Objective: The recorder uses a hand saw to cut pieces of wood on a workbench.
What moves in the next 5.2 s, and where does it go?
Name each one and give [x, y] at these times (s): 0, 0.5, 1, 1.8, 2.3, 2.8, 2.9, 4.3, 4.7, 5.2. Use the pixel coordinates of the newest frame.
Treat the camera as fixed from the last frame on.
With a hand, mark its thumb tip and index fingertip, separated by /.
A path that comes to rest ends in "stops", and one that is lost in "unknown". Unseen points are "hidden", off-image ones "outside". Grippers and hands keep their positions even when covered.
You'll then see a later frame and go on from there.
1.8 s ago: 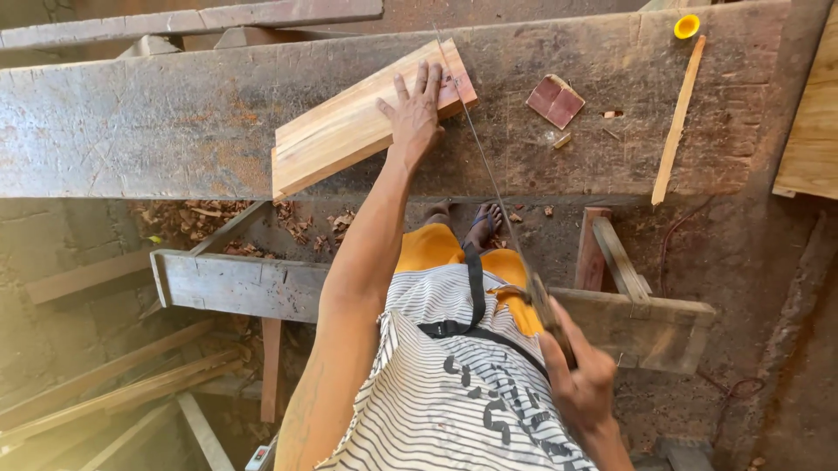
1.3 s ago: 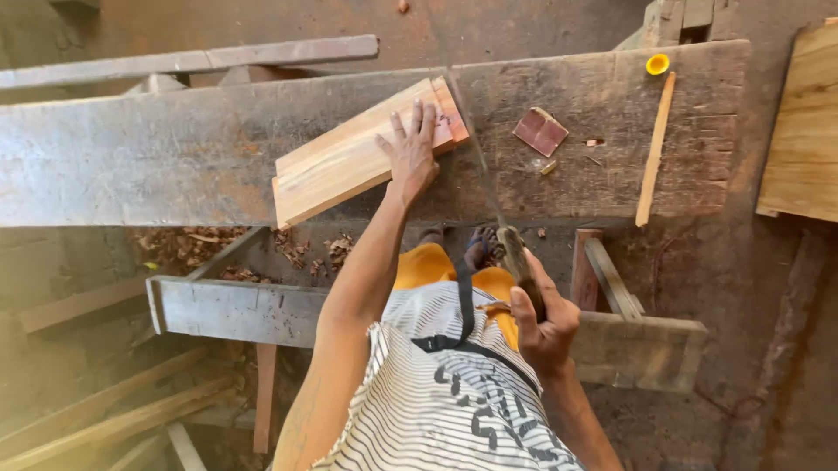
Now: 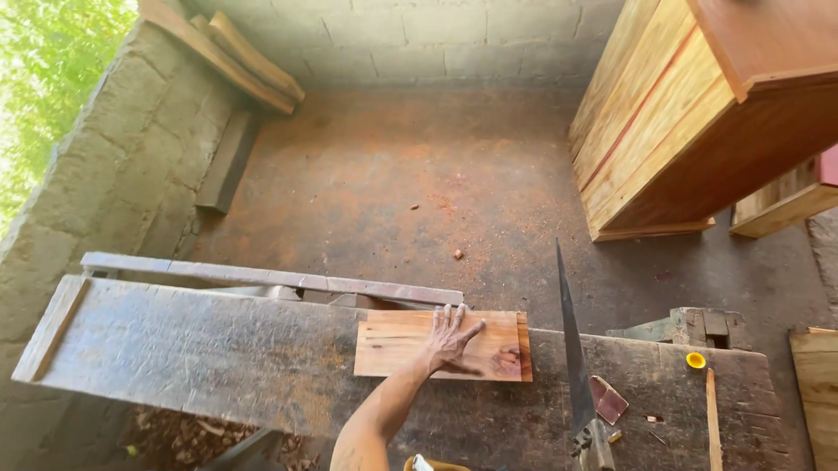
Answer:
hand saw with wooden handle: hidden hidden hidden [528, 377] [517, 390] [515, 419] [516, 392] [508, 383] [501, 392] [497, 464]
notched wooden board with slots: [443, 345] [423, 346] [410, 332] [428, 332] [428, 331] [431, 335] [431, 336] [435, 340] stops
left hand: [467, 378]/[483, 319] [481, 314]/[474, 304] [482, 298]/[473, 295] [494, 296]/[488, 301] [491, 298]/[487, 301] [493, 301]/[489, 305] [493, 303]/[488, 307] [489, 310]/[484, 314] [486, 311]/[481, 311] [483, 317]/[479, 313]

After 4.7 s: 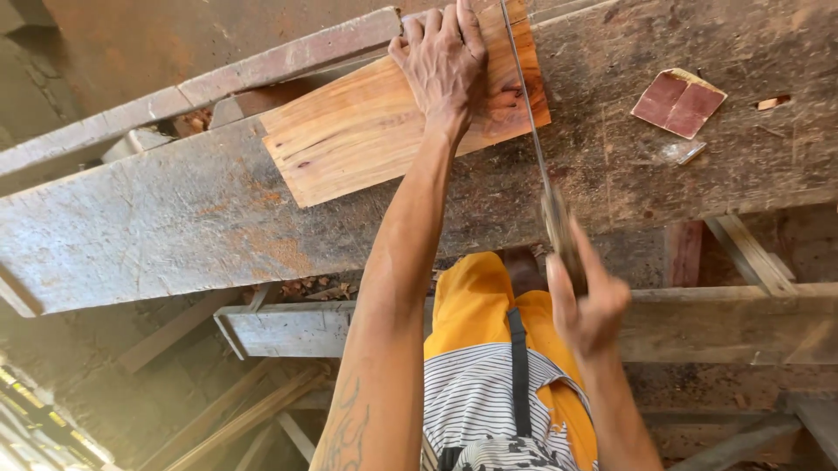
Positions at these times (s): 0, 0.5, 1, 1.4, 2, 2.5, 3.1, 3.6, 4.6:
hand saw with wooden handle: [537, 144] [558, 229] [560, 241] [541, 176] [518, 109] [519, 104] [517, 107] [531, 193] [543, 243]
left hand: [466, 8]/[461, 11] [468, 22]/[459, 14] [466, 19]/[459, 21] [469, 18]/[461, 20] [462, 18]/[457, 27] [460, 18]/[452, 22] [461, 20]/[452, 23] [458, 24]/[452, 28] [455, 23]/[448, 12]
right hand: [559, 261]/[582, 222] [578, 360]/[602, 325] [581, 378]/[606, 343] [558, 295]/[584, 256] [536, 220]/[558, 182] [530, 226]/[549, 188] [528, 226]/[551, 190] [546, 303]/[567, 270] [561, 370]/[574, 347]

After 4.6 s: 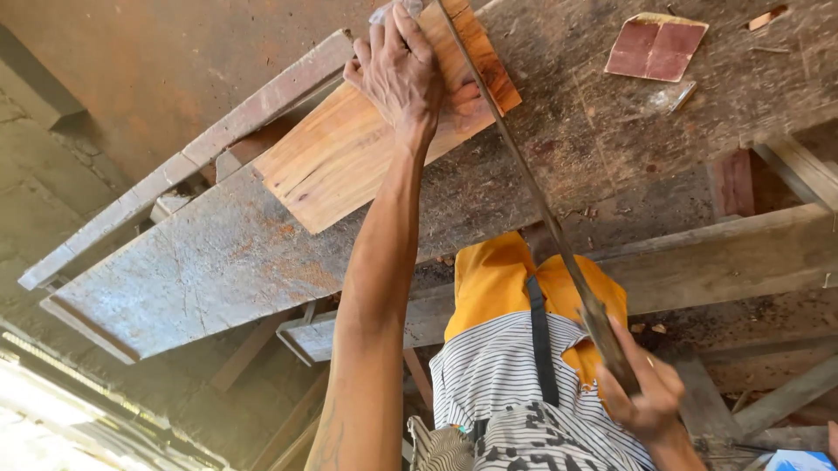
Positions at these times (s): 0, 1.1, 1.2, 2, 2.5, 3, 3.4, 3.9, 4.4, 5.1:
hand saw with wooden handle: [550, 220] [572, 133] [606, 109] [667, 67] [676, 73] [645, 50] [569, 101] [566, 174] [555, 186] [546, 161]
notched wooden board with slots: [386, 118] [389, 113] [389, 113] [423, 181] [423, 183] [391, 103] stops
left hand: [404, 17]/[397, 5] [409, 15]/[412, 23] [421, 15]/[420, 28] [516, 162]/[523, 105] [517, 136]/[530, 103] [492, 17]/outside [467, 7]/outside [457, 19]/outside [452, 28]/[416, 4] [456, 30]/[421, 2]
right hand: [594, 346]/[602, 322] [594, 289]/[622, 234] [625, 280]/[652, 226] [708, 199]/[686, 184] [689, 215]/[703, 182] [700, 271]/[735, 194] [636, 261]/[651, 207] [638, 340]/[655, 290] [607, 345]/[628, 297] [591, 301]/[609, 257]

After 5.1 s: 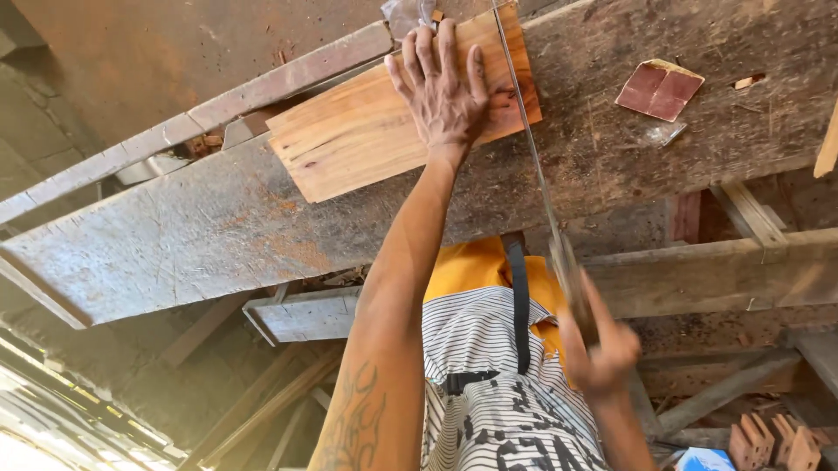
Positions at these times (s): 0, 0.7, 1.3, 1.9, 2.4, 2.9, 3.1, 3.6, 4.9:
hand saw with wooden handle: [542, 183] [510, 91] [508, 78] [502, 84] [517, 134] [638, 189] [673, 176] [689, 183] [707, 165]
notched wooden board with slots: [403, 106] [404, 108] [406, 110] [401, 107] [408, 113] [435, 126] [448, 192] [459, 210] [442, 135]
left hand: [475, 52]/[446, 20] [471, 56]/[442, 26] [473, 61]/[445, 29] [469, 57]/[440, 25] [476, 65]/[447, 32] [502, 94]/[472, 34] [532, 176]/[542, 128] [528, 215]/[551, 156] [554, 88]/[524, 50]
right hand: [568, 310]/[586, 274] [526, 198]/[547, 161] [520, 186]/[540, 148] [516, 199]/[541, 160] [529, 243]/[553, 206] [646, 317]/[664, 282] [685, 300]/[683, 268] [709, 289]/[686, 289] [703, 285]/[723, 247]

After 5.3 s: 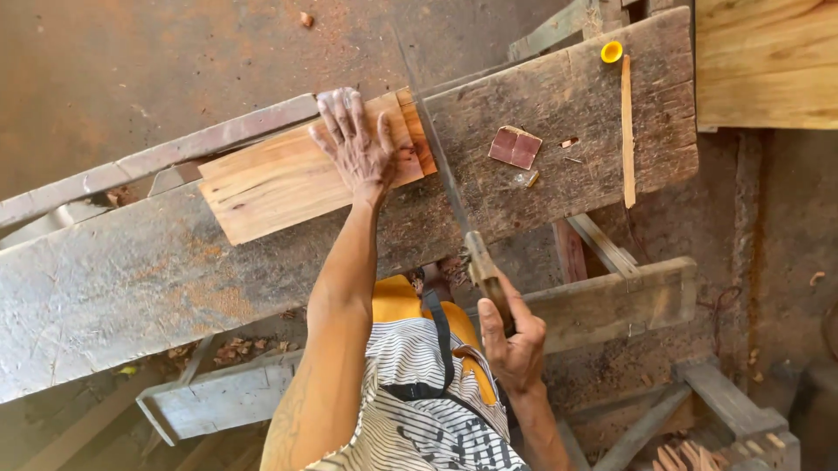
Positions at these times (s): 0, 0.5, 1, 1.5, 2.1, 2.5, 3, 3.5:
hand saw with wooden handle: [453, 196] [446, 231] [396, 98] [408, 144] [416, 178] [418, 202] [393, 115] [380, 96]
left hand: [382, 117]/[351, 91] [379, 117]/[357, 97] [381, 120]/[359, 100] [378, 122]/[357, 101] [378, 124]/[358, 105] stops
right hand: [486, 302]/[496, 268] [480, 344]/[492, 306] [416, 177]/[426, 156] [427, 219]/[439, 193] [437, 266]/[451, 238] [432, 287]/[450, 255] [401, 179]/[416, 157] [390, 160]/[406, 143]

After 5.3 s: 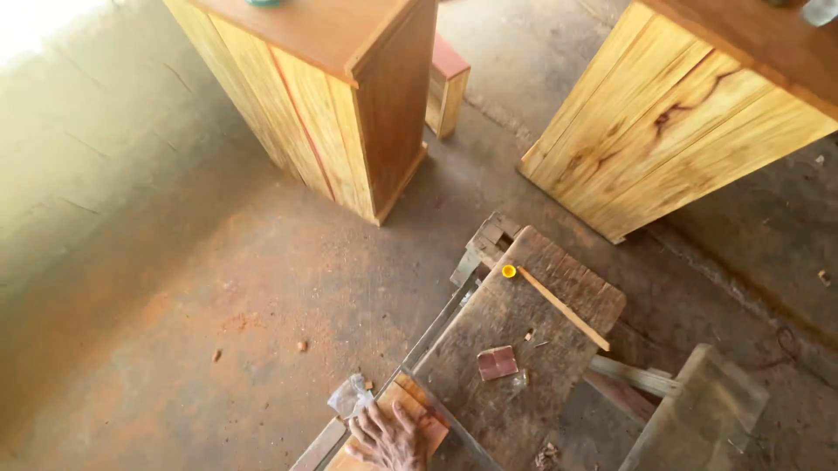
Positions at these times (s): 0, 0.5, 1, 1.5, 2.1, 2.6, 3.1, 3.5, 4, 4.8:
hand saw with wooden handle: hidden hidden hidden [521, 389] [527, 397] [554, 387] [552, 360] [621, 354] [566, 355] [407, 402]
notched wooden board with slots: [382, 442] [407, 377] [402, 418] [412, 427] [414, 441] [371, 405] [406, 366] [417, 354] [473, 314] [471, 318]
left hand: [396, 404]/[369, 401] [404, 376]/[399, 369] [430, 373]/[423, 358] [450, 436]/[451, 383] [458, 460]/[459, 404] [381, 397]/[336, 359] [375, 363]/[348, 398] [344, 369]/[307, 390] [392, 364]/[371, 366] [380, 348]/[382, 346]

